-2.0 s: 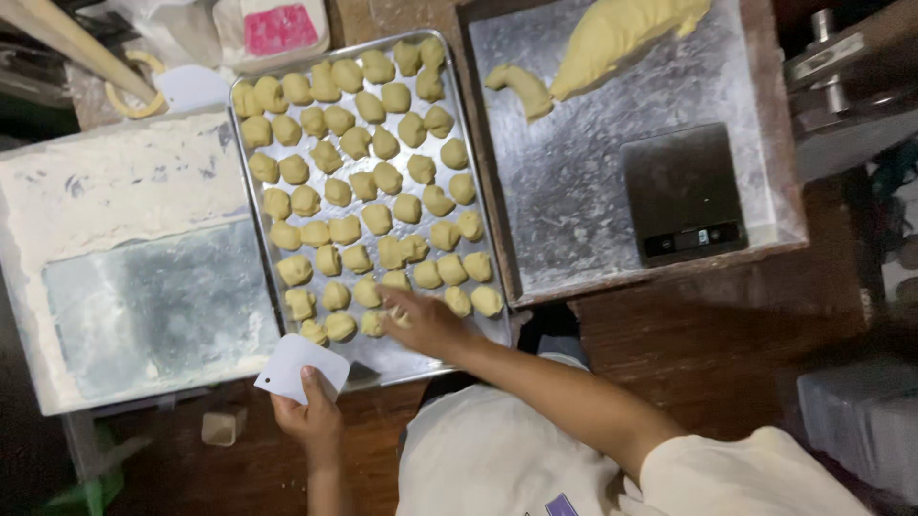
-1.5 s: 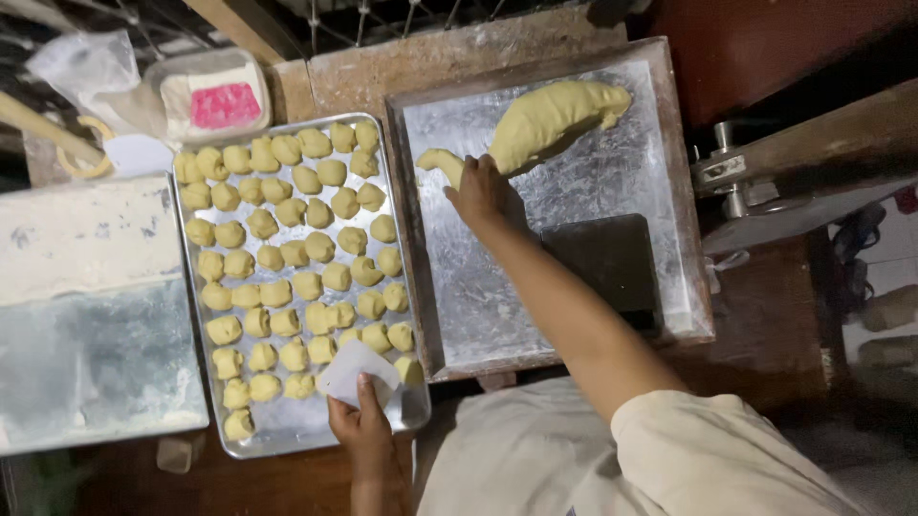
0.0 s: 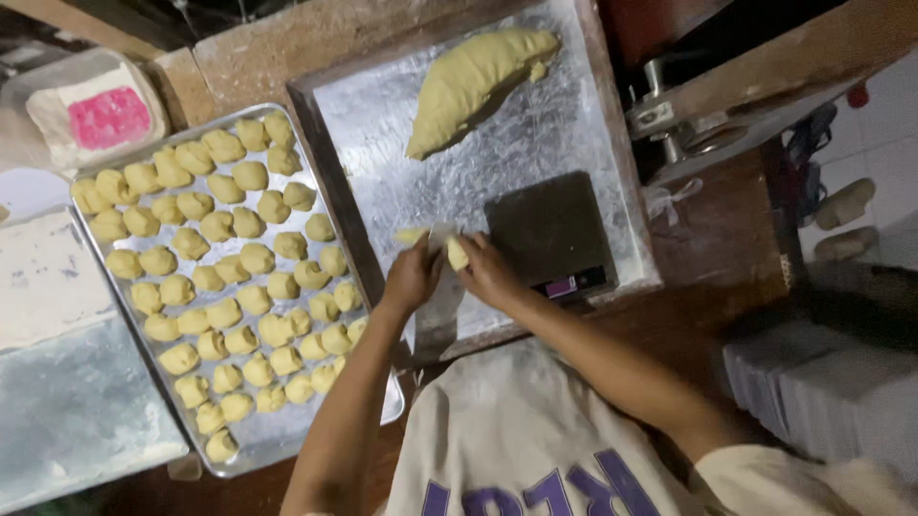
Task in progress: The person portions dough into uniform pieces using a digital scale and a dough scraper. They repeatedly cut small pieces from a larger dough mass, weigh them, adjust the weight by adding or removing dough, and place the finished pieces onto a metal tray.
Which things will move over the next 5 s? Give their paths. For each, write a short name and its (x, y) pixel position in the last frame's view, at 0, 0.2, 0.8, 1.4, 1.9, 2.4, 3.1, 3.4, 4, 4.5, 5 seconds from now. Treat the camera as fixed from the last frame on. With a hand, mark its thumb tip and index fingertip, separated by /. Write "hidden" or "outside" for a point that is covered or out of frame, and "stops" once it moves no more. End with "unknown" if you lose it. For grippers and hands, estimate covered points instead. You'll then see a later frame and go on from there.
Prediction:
white plastic dough scraper: (438, 241) (455, 272) (512, 266) (556, 237) (509, 254) (498, 249) (558, 247) (537, 242) (492, 237) (545, 239) (421, 355)
small round dough piece: (456, 254) (485, 275) (534, 237) (534, 237) (534, 237) (534, 237) (534, 237) (534, 237) (534, 237) (540, 258) (490, 320)
left hand: (444, 254)/(434, 237) (457, 276)/(452, 293) (523, 268)/(511, 275) (556, 255)/(551, 249) (524, 256)/(498, 256) (505, 257)/(480, 245) (548, 265)/(548, 257) (542, 253)/(533, 248) (493, 244)/(488, 253) (536, 244)/(522, 242) (422, 357)/(424, 356)
right hand: (461, 268)/(454, 238) (501, 291)/(482, 257) (613, 252)/(604, 218) (583, 258)/(575, 255) (555, 165)/(559, 169) (538, 143)/(540, 130) (570, 267)/(567, 268) (575, 253)/(564, 251) (537, 151)/(546, 133) (576, 223)/(555, 256) (480, 330)/(479, 303)

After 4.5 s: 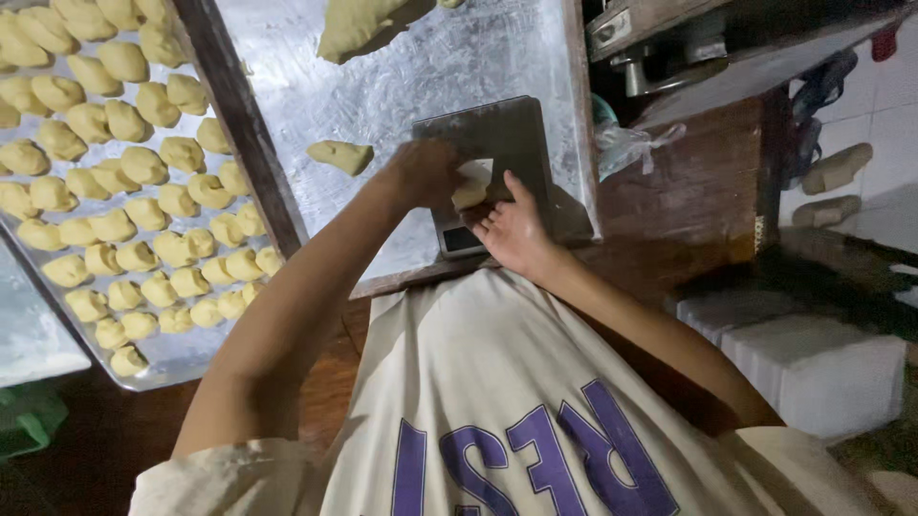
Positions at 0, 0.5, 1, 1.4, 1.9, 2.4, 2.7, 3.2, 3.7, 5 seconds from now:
white plastic dough scraper: (475, 173) (305, 294) (104, 497) (93, 472) (61, 404) (320, 156) (315, 156) (368, 178) (486, 147) (335, 141)
small round dough piece: (469, 195) (400, 261) (172, 356) (164, 349) (158, 353) (152, 357) stops
stubby yellow dough piece: (341, 155) (341, 155) (341, 155) (341, 155) (341, 155) (372, 176) (396, 192) (470, 151) stops
left hand: (462, 177)/(450, 174) (306, 297)/(310, 296) (99, 488)/(102, 487) (91, 465)/(96, 463) (64, 403)/(68, 398) (311, 169)/(316, 147) (319, 166)/(315, 161) (375, 177)/(371, 184) (487, 167)/(480, 157) (340, 157)/(325, 146)
right hand: (502, 157)/(488, 194) (385, 271)/(390, 241) (156, 365)/(181, 339) (174, 361)/(178, 343) (162, 345)/(154, 322) (364, 175)/(350, 158) (396, 209)/(395, 146) (520, 137)/(545, 75) (507, 170)/(504, 150) (389, 151)/(376, 133)

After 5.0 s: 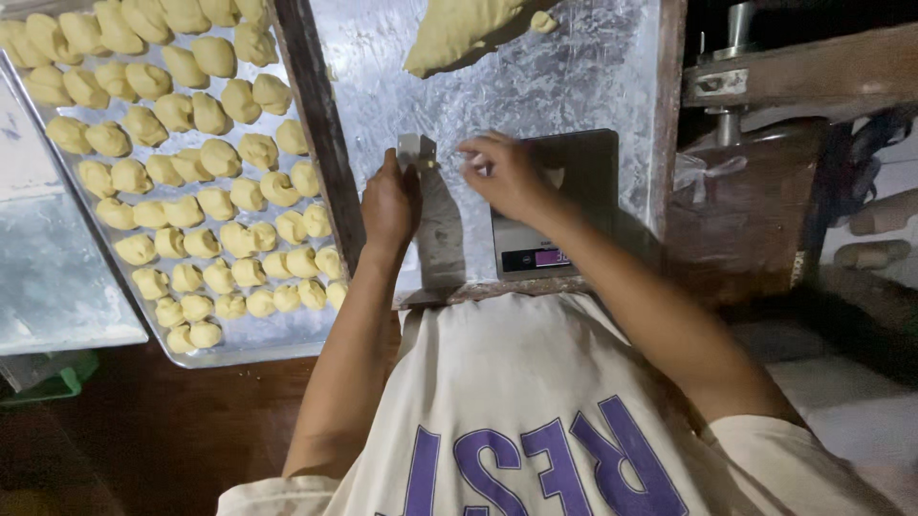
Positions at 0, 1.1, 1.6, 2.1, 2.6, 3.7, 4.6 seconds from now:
white plastic dough scraper: (409, 152) (415, 213) (413, 218) (401, 206) (415, 211) (407, 226) (288, 320)
stubby yellow dough piece: (552, 176) (552, 176) (516, 194) (515, 188) (527, 193) (512, 186) (528, 173)
left hand: (412, 169)/(398, 156) (420, 213)/(416, 216) (421, 222)/(414, 227) (407, 212)/(403, 218) (422, 214)/(418, 220) (415, 233)/(410, 238) (292, 323)/(290, 310)
right hand: (465, 170)/(455, 152) (580, 198)/(562, 184) (525, 202)/(521, 193) (534, 206)/(510, 170) (575, 193)/(548, 182) (509, 192)/(516, 188) (520, 182)/(546, 143)

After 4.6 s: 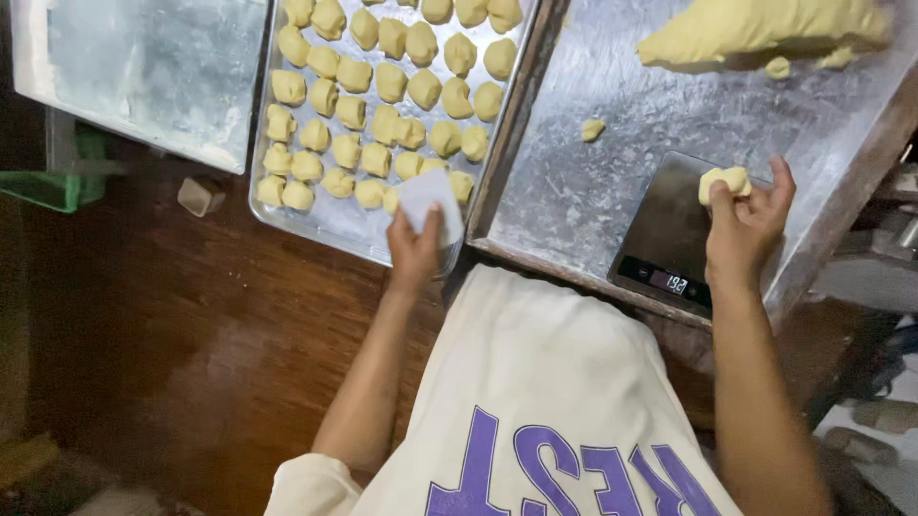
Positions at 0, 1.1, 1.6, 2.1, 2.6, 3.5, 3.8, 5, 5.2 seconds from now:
white plastic dough scraper: (429, 205) (246, 243) (587, 115) outside outside (817, 32) (854, 28) (703, 73) (688, 80)
stubby yellow dough piece: (723, 183) (335, 211) stops
long dough strip: hidden hidden hidden hidden (827, 116) (774, 132) (799, 155) (797, 164) (785, 185)
left hand: (435, 208)/(431, 198) (255, 239)/(246, 234) (578, 132)/(587, 119) (902, 16)/(889, 21) outside (781, 31)/(793, 28) (820, 41)/(838, 31) (696, 75)/(712, 48) (681, 81)/(673, 86)
right hand: (721, 185)/(773, 160) (336, 229)/(329, 199) (791, 114)/(818, 90) (865, 42)/(876, 54) (838, 117)/(903, 102) (777, 155)/(790, 140) (816, 170)/(819, 157) (854, 280)/(843, 254) outside/(897, 246)

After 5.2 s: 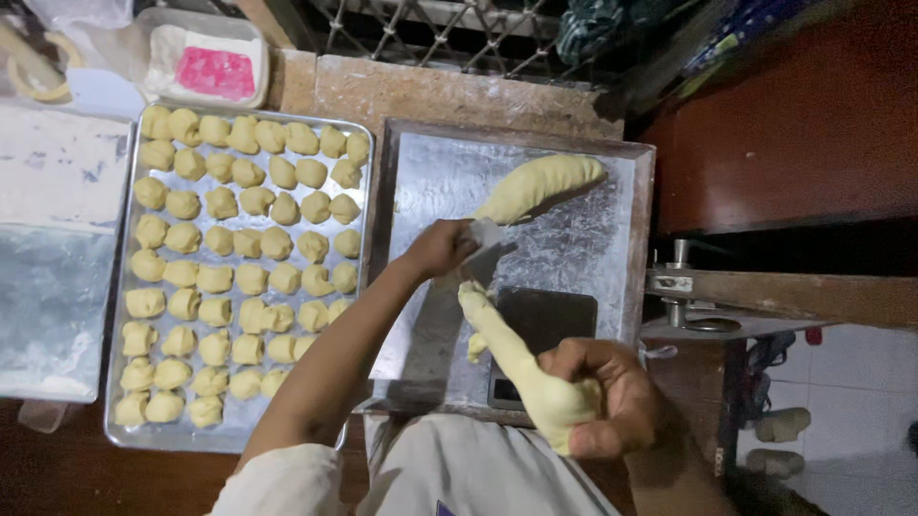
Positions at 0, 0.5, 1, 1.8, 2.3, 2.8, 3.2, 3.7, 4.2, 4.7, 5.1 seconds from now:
white plastic dough scraper: (482, 241) (316, 350) (357, 313) (427, 303) (406, 320) (378, 329) (423, 335) (465, 338) (453, 373) (449, 356) (509, 333)
long dough strip: (514, 358) (472, 202) (432, 252) (433, 256) (438, 242) (434, 227) (439, 254) (440, 239) stops
small round dough piece: hidden hidden hidden hidden hidden hidden hidden (464, 359) (523, 352) (537, 337) (537, 337)
left hand: (477, 243)/(474, 246) (325, 341)/(321, 348) (370, 307)/(367, 317) (426, 316)/(422, 294) (417, 314)/(411, 320) (384, 320)/(379, 329) (424, 342)/(421, 328) (453, 339)/(451, 331) (453, 373)/(450, 369) (456, 358)/(450, 360) (520, 335)/(508, 336)
right hand: (576, 444)/(565, 406) (495, 255)/(475, 188) (430, 355)/(435, 344) (485, 316)/(487, 312) (485, 300)/(486, 297) (442, 312)/(453, 282) (453, 388)/(453, 360) (449, 373)/(468, 348) (522, 364)/(533, 347) (619, 338)/(617, 334) (580, 350)/(577, 335)

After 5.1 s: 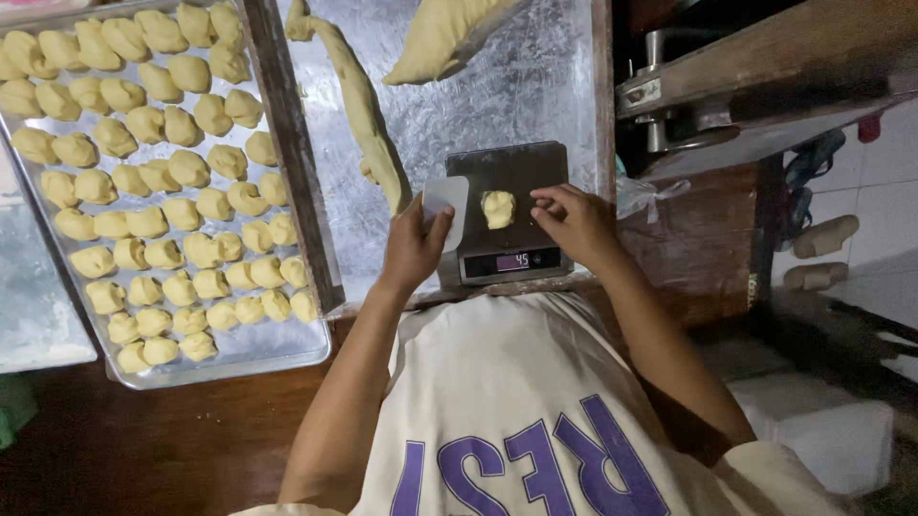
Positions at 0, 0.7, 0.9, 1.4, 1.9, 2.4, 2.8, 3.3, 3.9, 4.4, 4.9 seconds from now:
white plastic dough scraper: (445, 209) (518, 177) (462, 227) (420, 220) (477, 188) (366, 288) (239, 345) (187, 355) (166, 360) (102, 387) (95, 412)
small round dough piece: (498, 209) (498, 209) (498, 209) (498, 209) (498, 210) (429, 254) (356, 257) (355, 263) (361, 259) (254, 341) (209, 351)
left hand: (455, 209)/(446, 213) (508, 205)/(510, 184) (469, 226)/(453, 216) (422, 221)/(418, 213) (480, 210)/(468, 184) (365, 290)/(363, 276) (238, 345)/(238, 335) (189, 353)/(191, 344) (168, 358)/(164, 345) (101, 383)/(89, 369) (94, 406)/(89, 397)
right hand: (537, 212)/(532, 195) (524, 244)/(531, 237) (541, 181)/(539, 187) (520, 109)/(504, 83) (510, 216)/(516, 203) (425, 261)/(453, 212) (355, 265)/(356, 248) (356, 264)/(360, 252) (359, 277)/(352, 246) (252, 366)/(258, 324) (215, 366)/(204, 348)

